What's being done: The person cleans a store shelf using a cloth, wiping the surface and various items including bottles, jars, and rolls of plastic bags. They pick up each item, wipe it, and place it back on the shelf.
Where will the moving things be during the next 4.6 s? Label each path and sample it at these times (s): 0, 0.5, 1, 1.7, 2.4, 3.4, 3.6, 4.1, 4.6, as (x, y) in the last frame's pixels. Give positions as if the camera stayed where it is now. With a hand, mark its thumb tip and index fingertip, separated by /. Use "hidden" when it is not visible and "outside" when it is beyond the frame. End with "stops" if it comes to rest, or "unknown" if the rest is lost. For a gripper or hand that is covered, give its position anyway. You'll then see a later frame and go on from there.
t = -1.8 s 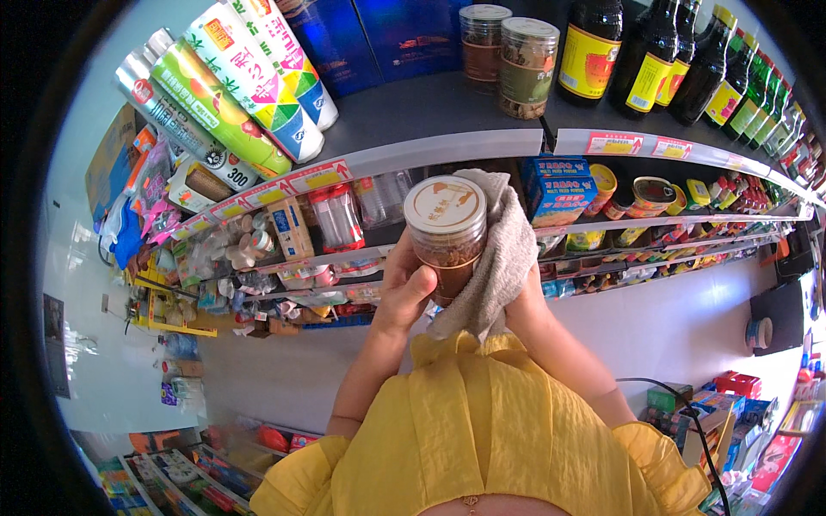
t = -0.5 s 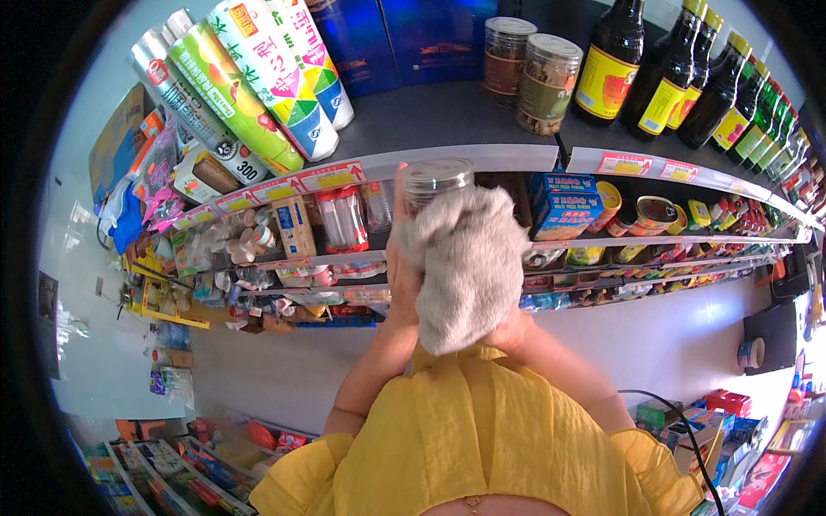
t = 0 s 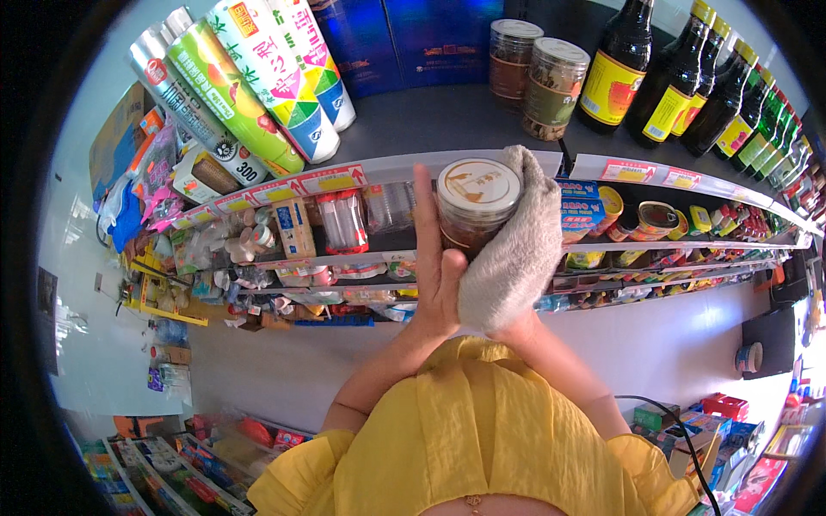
clear jar with brown label: (475, 209) (476, 235) (496, 227) (473, 229) (465, 247) (455, 232) (461, 249) (475, 289) (415, 218)
gray cleaning cloth: (516, 252) (533, 240) (539, 244) (507, 284) (506, 296) (501, 283) (517, 260) (517, 241) (487, 249)
left hand: (449, 241)/(410, 168) (491, 277)/(478, 218) (508, 279)/(472, 201) (453, 228)/(443, 175) (466, 281)/(452, 194) (478, 269)/(460, 209) (477, 287)/(460, 215) (484, 336)/(484, 253) (464, 247)/(401, 200)
right hand: (466, 230)/(525, 162) (510, 237)/(524, 206) (517, 250)/(539, 195) (480, 288)/(507, 222) (482, 300)/(501, 231) (478, 286)/(494, 232) (512, 255)/(510, 236) (501, 241)/(491, 215) (486, 243)/(474, 209)

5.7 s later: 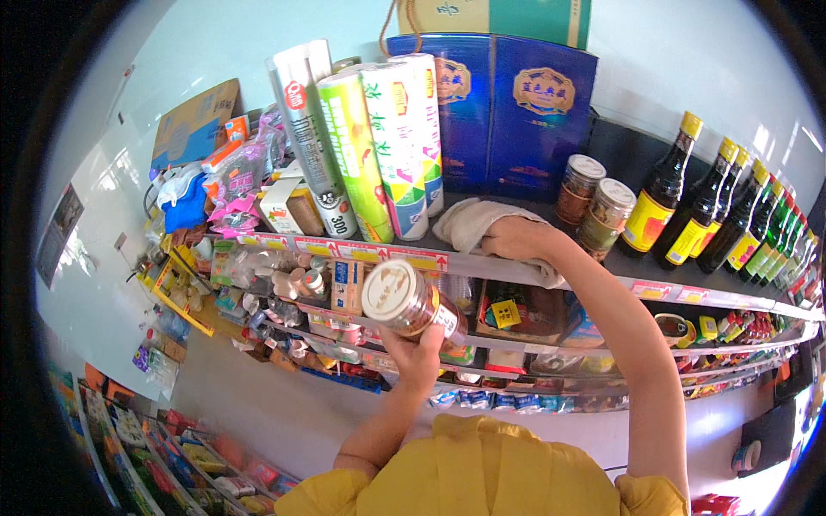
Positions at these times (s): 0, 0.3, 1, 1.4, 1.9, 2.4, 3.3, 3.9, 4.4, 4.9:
clear jar with brown label: (412, 303) (456, 208) (566, 218) (561, 228) stops
gray cleaning cloth: (475, 224) (535, 241) (549, 384) (526, 379) (524, 374) (627, 328) (483, 327) (455, 384) (455, 359) (476, 365)
white bag roll with red lettering and blue-green base: (396, 152) (396, 152) (396, 152) (397, 148) (403, 141) (529, 207) (437, 344) (372, 320) (361, 336) (382, 303)
left hand: (435, 327)/(392, 292) (484, 226)/(436, 185) (575, 234)/(557, 194) (425, 115)/(392, 73) (441, 133)/(373, 79) (518, 239)/(501, 185) (449, 360)/(431, 328) (337, 321)/(350, 294) (303, 351)/(350, 302) (421, 335)/(406, 314)
right hand: (482, 244)/(469, 235) (542, 260)/(530, 248) (548, 386)/(542, 367) (528, 377)/(527, 361) (530, 362)/(522, 350) (621, 279)/(646, 261) (444, 311)/(441, 289) (445, 403)/(441, 374) (452, 360)/(436, 344) (450, 378)/(459, 345)

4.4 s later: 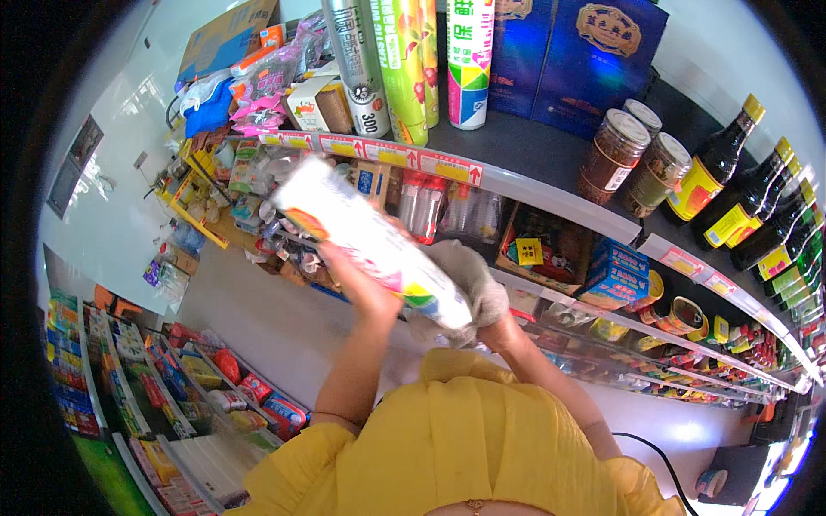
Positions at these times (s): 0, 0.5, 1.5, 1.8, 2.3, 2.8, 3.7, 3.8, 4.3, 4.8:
gray cleaning cloth: (470, 286) (492, 295) (519, 156) (515, 163) outside (527, 115) (515, 312) (507, 312) (502, 321) (522, 308)
white bag roll with red lettering and blue-green base: (374, 245) (403, 214) (363, 227) (365, 220) (371, 226) (378, 225) (509, 37) (545, 50) (585, 78) (589, 85)
white bag roll with green lettering and pink base: (469, 58) (469, 58) (469, 58) (469, 58) (469, 58) (469, 58) (469, 58) (469, 58) (469, 58) (468, 28)
left hand: (307, 248)/(368, 202) (440, 248)/(427, 225) (371, 238)/(362, 225) (376, 235)/(364, 220) (378, 239)/(367, 222) (388, 242)/(375, 226) (547, 87)/(523, 53) (576, 95)/(556, 60) (598, 109)/(575, 69) (500, 49)/outside
right hand: (467, 286)/(453, 268) (462, 305)/(478, 270) (495, 144)/(503, 145) (507, 160)/(510, 159) outside (522, 114)/(524, 103) (518, 299)/(512, 291) (518, 303)/(513, 296) (515, 314)/(503, 293) (541, 298)/(530, 281)

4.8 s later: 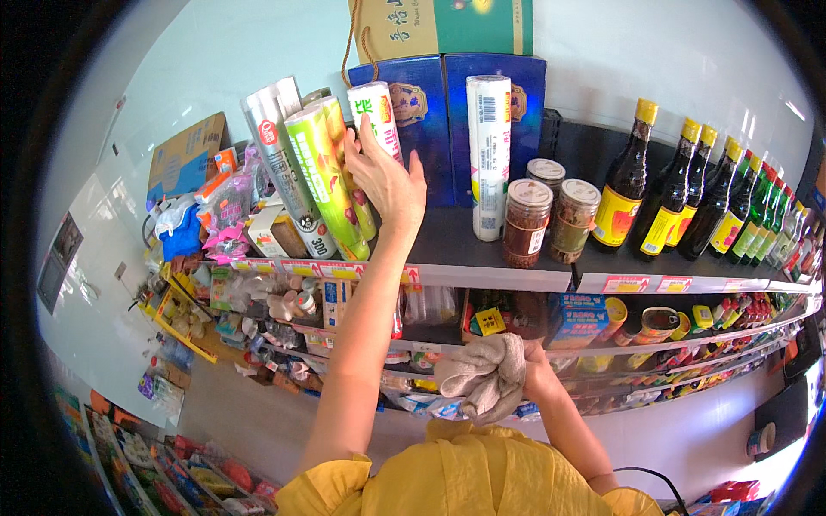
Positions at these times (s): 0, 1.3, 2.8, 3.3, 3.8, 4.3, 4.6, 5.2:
gray cleaning cloth: (483, 374) (504, 338) (415, 348) (441, 376) (469, 371) (479, 366) (479, 367) (483, 352)
white bag roll with green lettering and pink base: (379, 142) (465, 368) (335, 299) (332, 314) (442, 168) (471, 171) (480, 172) (482, 167)
left hand: (409, 155)/(362, 119) (464, 390)/(457, 344) (315, 317)/(335, 299) (379, 312)/(313, 303) (463, 180)/(432, 146) (477, 175)/(460, 145) (489, 199)/(466, 164) (492, 237)/(457, 193)
right hand: (497, 361)/(484, 350) (493, 312)/(481, 297) (405, 379)/(390, 352) (431, 355)/(423, 341) (460, 367)/(458, 351) (472, 362)/(468, 341) (469, 363)/(465, 341) (472, 353)/(469, 328)

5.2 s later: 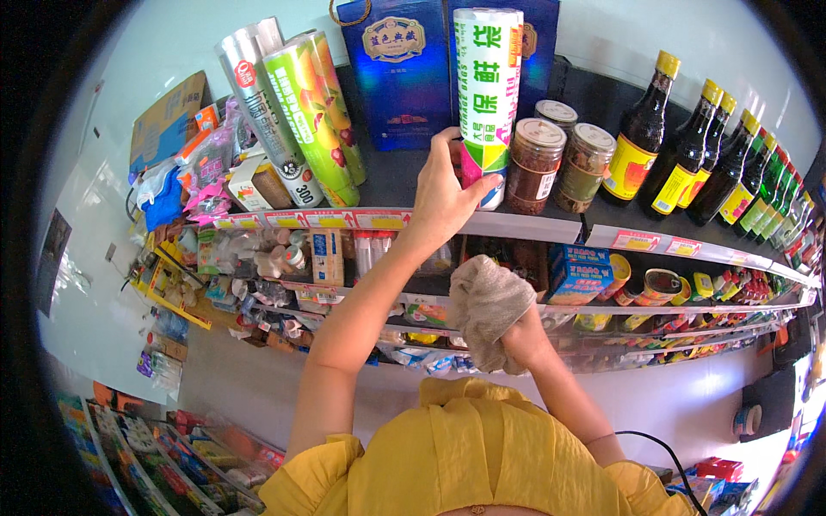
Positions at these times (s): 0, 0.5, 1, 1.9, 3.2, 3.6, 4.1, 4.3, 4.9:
gray cleaning cloth: (487, 307) (407, 147) (406, 182) (461, 129) (422, 293) (395, 336) (441, 342) (406, 319) (425, 300)
white bag roll with green lettering and pink base: (487, 107) (468, 124) stops
green plastic wrap roll with fruit print: (311, 125) (311, 125) (311, 125) (323, 87) (382, 321) (317, 288) (301, 301) (343, 266) (365, 307)
left hand: (497, 181)/(459, 133) (378, 266)/(366, 254) (394, 291)/(389, 279) (342, 137)/(291, 118) (399, 343)/(376, 316) (312, 325)/(333, 293) (278, 312)/(299, 287) (337, 312)/(341, 279) (350, 301)/(360, 282)
right hand: (475, 308)/(472, 280) (385, 152)/(387, 136) (397, 186)/(397, 185) (421, 161)/(437, 111) (386, 278)/(381, 254) (368, 343)/(360, 323) (418, 352)/(407, 328) (381, 332)/(375, 298) (395, 304)/(384, 274)

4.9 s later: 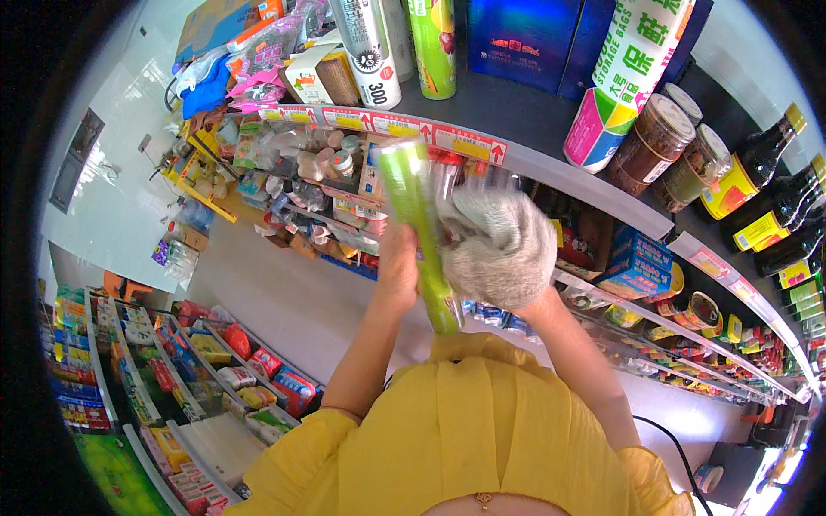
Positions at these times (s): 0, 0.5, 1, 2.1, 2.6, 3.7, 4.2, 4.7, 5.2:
gray cleaning cloth: (497, 248) (479, 305) (465, 281) (536, 234) (471, 261) (507, 162) (491, 196) (497, 145) (506, 156)
green plastic wrap roll with fruit print: (421, 235) (371, 200) (394, 176) (439, 246) (384, 182) (461, 257) (453, 280) (423, 269) (423, 269)
left hand: (408, 224)/(421, 205) (314, 193)/(360, 170) (393, 209)/(408, 187) (422, 215)/(460, 215) (360, 206)/(389, 176) (440, 263)/(456, 217) (452, 326)/(449, 269) (438, 303)/(430, 258) (435, 296)/(430, 251)
right hand: (460, 242)/(458, 204) (455, 302)/(448, 273) (434, 281)/(434, 239) (527, 252)/(531, 210) (443, 288)/(441, 243) (499, 188)/(483, 158) (506, 169)/(488, 171) (482, 91)/(492, 88) (515, 94)/(527, 95)

